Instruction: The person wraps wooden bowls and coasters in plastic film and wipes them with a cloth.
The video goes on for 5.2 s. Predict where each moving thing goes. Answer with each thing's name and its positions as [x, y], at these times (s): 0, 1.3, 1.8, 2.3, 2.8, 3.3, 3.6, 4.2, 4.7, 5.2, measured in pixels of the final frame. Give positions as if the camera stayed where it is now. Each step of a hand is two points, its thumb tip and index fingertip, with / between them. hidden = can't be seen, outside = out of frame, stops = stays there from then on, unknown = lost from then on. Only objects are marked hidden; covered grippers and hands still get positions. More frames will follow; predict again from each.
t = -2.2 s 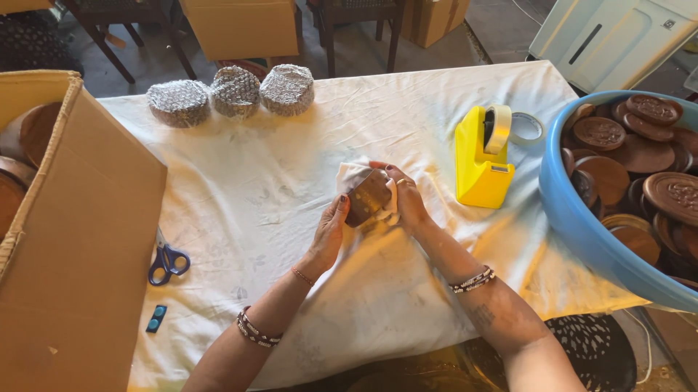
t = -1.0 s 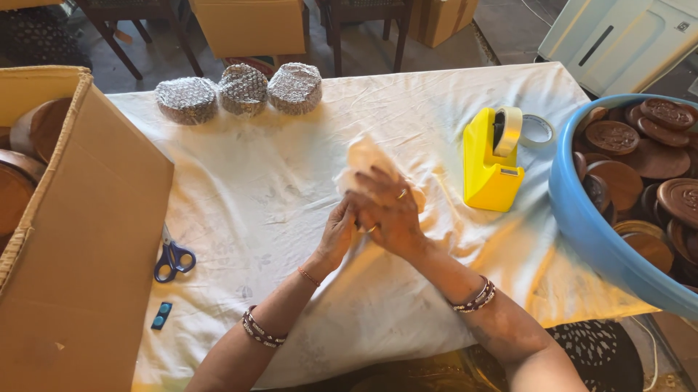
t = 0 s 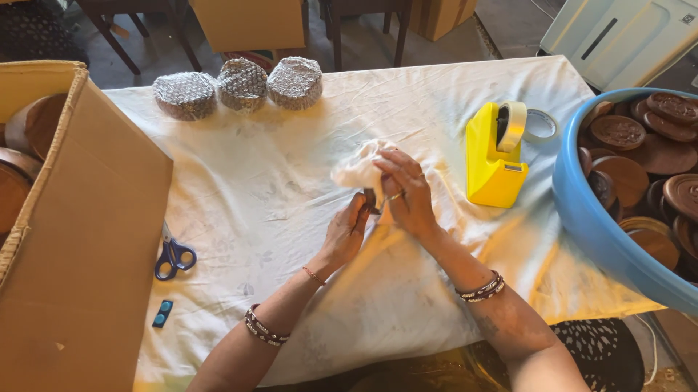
round wooden coaster holder: [371, 200] [367, 232] [348, 184] [359, 189] [373, 215] [374, 221] [375, 210] [362, 221] [364, 222] [382, 203]
white wiping cloth: [363, 169] [367, 188] [391, 180] [401, 178] [371, 166] [379, 172] [380, 160] [373, 170] [373, 175] [402, 190]
left hand: [368, 207]/[368, 203] [385, 237]/[382, 210] [364, 218]/[359, 205] [366, 219]/[362, 205] [387, 241]/[381, 230] [384, 240]/[378, 228] [382, 239]/[377, 229] [378, 235]/[372, 205] [380, 237]/[377, 207] [385, 244]/[384, 212]
right hand: [387, 179]/[378, 162] [367, 219]/[364, 195] [382, 186]/[389, 156] [396, 180]/[392, 172] [373, 203]/[364, 187] [385, 197]/[380, 187] [379, 193]/[370, 179] [369, 212]/[363, 201] [378, 200]/[376, 186] [404, 174]/[389, 173]

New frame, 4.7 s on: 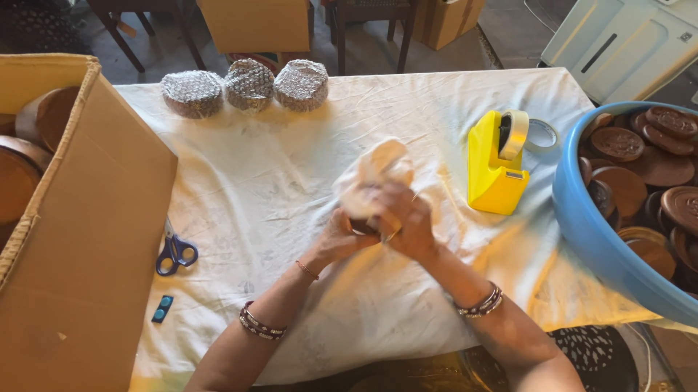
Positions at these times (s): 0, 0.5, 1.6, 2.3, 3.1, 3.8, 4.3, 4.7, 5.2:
round wooden coaster holder: [364, 223] [383, 205] [365, 216] [367, 222] [365, 205] [378, 207] [362, 224] [381, 211] [372, 211]
white wiping cloth: [375, 176] [403, 192] [370, 170] [372, 168] [379, 175] [383, 171] [365, 177] [385, 175] [376, 177]
left hand: [380, 239]/[377, 209] [385, 246]/[384, 214] [379, 235]/[374, 214] [375, 237]/[371, 219] [361, 214]/[365, 183] [375, 233]/[382, 215] [372, 244]/[375, 220] [380, 249]/[381, 208] [383, 243]/[377, 222]
right hand: [379, 202]/[377, 187] [405, 177]/[390, 176] [371, 203]/[363, 186] [365, 212]/[356, 196] [392, 185]/[384, 171] [395, 182]/[389, 169] [368, 218]/[361, 204] [401, 179]/[387, 187] [389, 183]/[380, 177]

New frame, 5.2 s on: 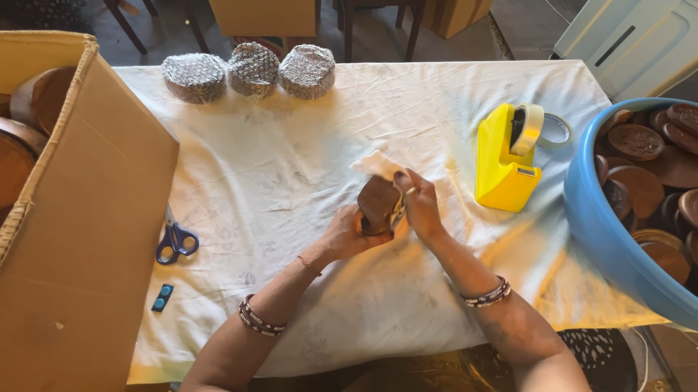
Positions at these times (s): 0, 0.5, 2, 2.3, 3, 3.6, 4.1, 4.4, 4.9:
round wooden coaster holder: [377, 205] [375, 220] [367, 209] [370, 200] [378, 204] [361, 197] [370, 219] [351, 196] [369, 207]
white wiping cloth: [383, 170] [378, 167] [387, 162] [405, 161] [406, 200] [387, 203] [386, 175] stops
left hand: [388, 237]/[382, 217] [386, 237]/[381, 216] [350, 187]/[381, 186] [362, 194]/[378, 187] [380, 224]/[383, 203] [355, 191]/[342, 165] [363, 194]/[385, 191] [333, 177]/[353, 158] [365, 199]/[370, 167]
right hand: [395, 177]/[387, 170] [371, 209]/[365, 192] [379, 196]/[374, 166] [392, 178]/[395, 153] [410, 170]/[391, 171] [390, 203]/[390, 191] [389, 202]/[400, 190] [366, 222]/[357, 213] [380, 219]/[366, 187]

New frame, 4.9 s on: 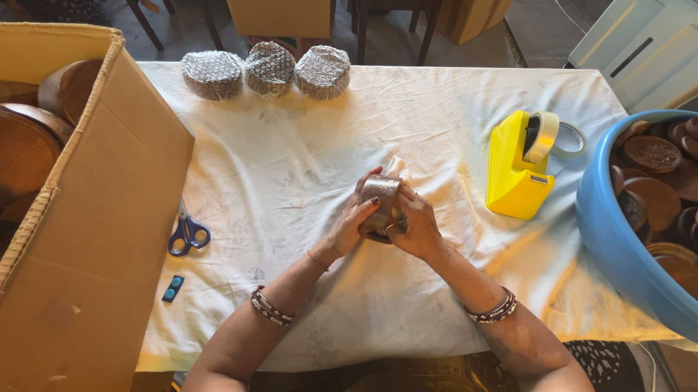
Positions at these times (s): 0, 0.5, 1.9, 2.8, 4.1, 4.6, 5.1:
round wooden coaster holder: [380, 207] [373, 199] [343, 180] [374, 195] [381, 199] [385, 204] [379, 198]
white wiping cloth: [397, 174] [386, 220] [399, 189] [384, 214] [402, 228] [401, 215] [396, 225]
left hand: [377, 199]/[382, 167] [365, 189]/[378, 166] [337, 171]/[320, 148] [364, 189]/[377, 165] [377, 198]/[379, 164] stops
right hand: [390, 219]/[378, 187] [395, 206]/[389, 200] [394, 226]/[388, 193] [387, 225]/[371, 209] [388, 216]/[380, 200] [397, 215]/[387, 189] [398, 213]/[385, 194]

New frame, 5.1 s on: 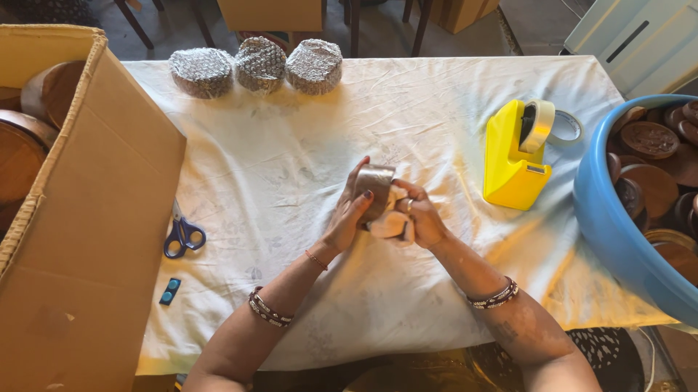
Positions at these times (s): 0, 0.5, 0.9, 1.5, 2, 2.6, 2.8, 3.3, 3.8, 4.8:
round wooden coaster holder: [373, 193] [374, 198] [375, 203] [387, 204] [381, 199] [375, 199] [373, 202] [370, 193] [340, 180] [368, 188]
white wiping cloth: [392, 219] [377, 170] [387, 182] [407, 184] [400, 175] [396, 186] [391, 179] [392, 182] [374, 177] [407, 178]
left hand: [373, 198]/[369, 159] [375, 204]/[383, 197] [375, 202]/[375, 172] [382, 206]/[378, 166] [379, 209]/[367, 156] [369, 196]/[368, 157] [368, 194]/[372, 161] [371, 196]/[359, 152] [323, 167]/[333, 149] [327, 166]/[358, 168]
right hand: [393, 207]/[379, 189] [385, 203]/[381, 186] [397, 197]/[404, 172] [409, 177]/[400, 163] [394, 191]/[389, 171] [399, 180]/[391, 169] [398, 183]/[398, 167] [393, 184]/[394, 176] [376, 222]/[368, 197] [411, 176]/[405, 172]

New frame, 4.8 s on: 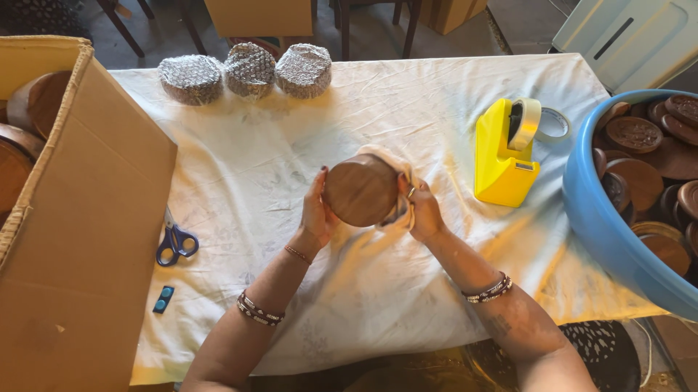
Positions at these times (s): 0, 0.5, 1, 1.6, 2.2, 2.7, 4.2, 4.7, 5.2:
round wooden coaster holder: [361, 191] [360, 186] [356, 186] [351, 186] [382, 189] [371, 213] hidden [381, 190] [374, 201]
white wiping cloth: [399, 180] [415, 166] [371, 172] [378, 180] [423, 156] [370, 178] [362, 185] [408, 161] [401, 174]
left hand: [319, 169]/[350, 171] [334, 175]/[347, 179] [362, 195]/[374, 197] [340, 179]/[353, 164] [367, 209]/[376, 187] [388, 244]/[385, 225] [385, 241]/[389, 223] [388, 234]/[381, 197] [384, 222]/[377, 183]
right hand: [403, 177]/[397, 173] [414, 176]/[420, 168] [375, 207]/[370, 174] [360, 212]/[376, 168] [421, 165]/[417, 160] [372, 212]/[379, 190] [362, 224]/[365, 192] [410, 166]/[402, 177] [399, 172]/[395, 164]

